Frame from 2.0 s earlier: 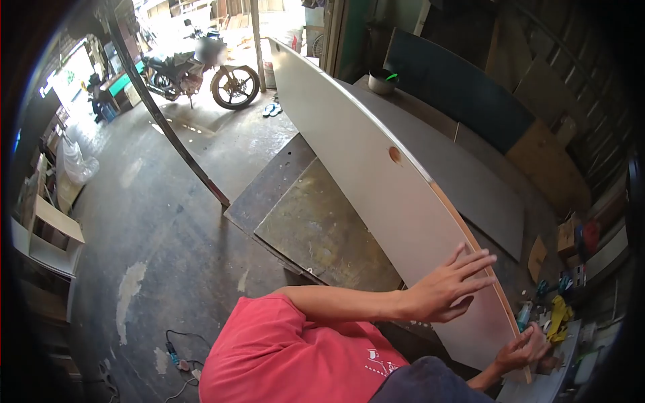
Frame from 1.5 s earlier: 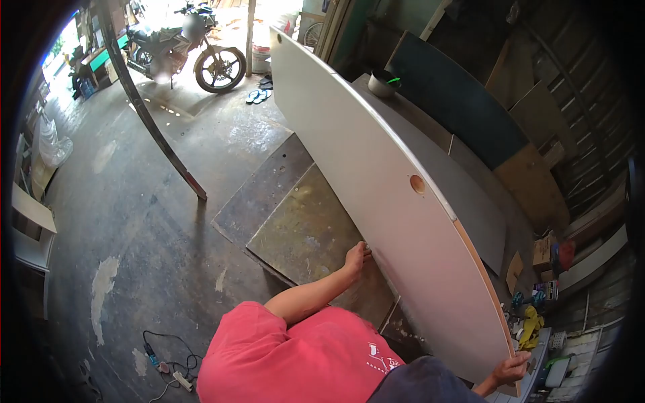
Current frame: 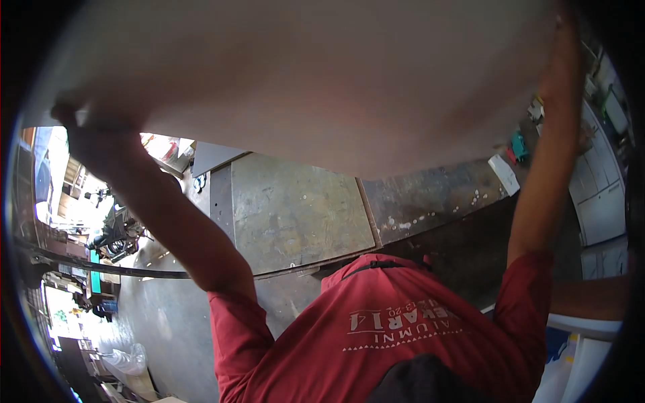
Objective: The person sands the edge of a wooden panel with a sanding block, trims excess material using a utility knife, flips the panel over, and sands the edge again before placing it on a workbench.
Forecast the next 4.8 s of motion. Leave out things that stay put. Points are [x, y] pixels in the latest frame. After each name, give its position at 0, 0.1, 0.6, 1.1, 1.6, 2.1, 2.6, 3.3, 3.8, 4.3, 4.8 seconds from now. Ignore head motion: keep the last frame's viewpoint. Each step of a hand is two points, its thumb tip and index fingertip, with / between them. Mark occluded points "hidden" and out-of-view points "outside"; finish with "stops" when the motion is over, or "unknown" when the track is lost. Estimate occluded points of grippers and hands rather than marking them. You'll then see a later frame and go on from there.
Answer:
long white laminated wooden panel with hinge holes: [312, 65] [305, 73] [255, 92] [336, 150] [321, 200] [325, 213] [315, 203] stops
small white paper sheet: [504, 174] [504, 174] [504, 174] [504, 174] [504, 174] [504, 174] [504, 174] [536, 152] [526, 173] hidden hidden
left hand: [64, 104]/[88, 79] [54, 83]/[60, 77] unknown

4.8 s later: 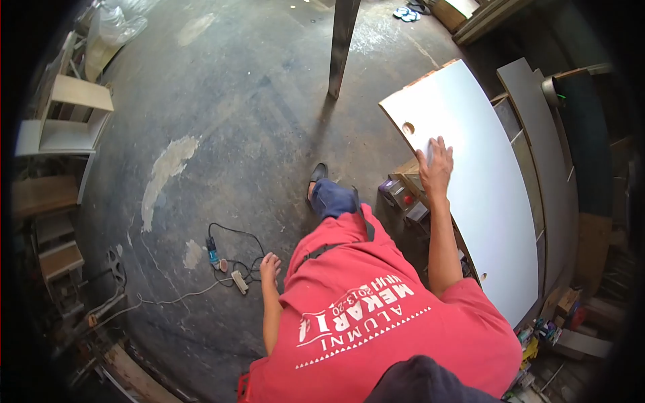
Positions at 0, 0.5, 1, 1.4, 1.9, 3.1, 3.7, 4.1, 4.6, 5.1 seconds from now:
long white laminated wooden panel with hinge holes: [489, 191] [489, 191] [489, 191] [489, 191] [482, 219] [555, 237] [565, 231] [568, 232] [553, 237] [488, 211]
left hand: [274, 255]/[272, 253] [232, 202]/[233, 200] [222, 68]/[225, 69] [337, 66]/[344, 68] [411, 69]/[414, 70] unknown
right hand: [419, 152]/[433, 140] [386, 97]/[409, 87] [376, 151]/[390, 166] [408, 157]/[400, 152] [418, 145]/[412, 132] [618, 204]/[615, 180] unknown

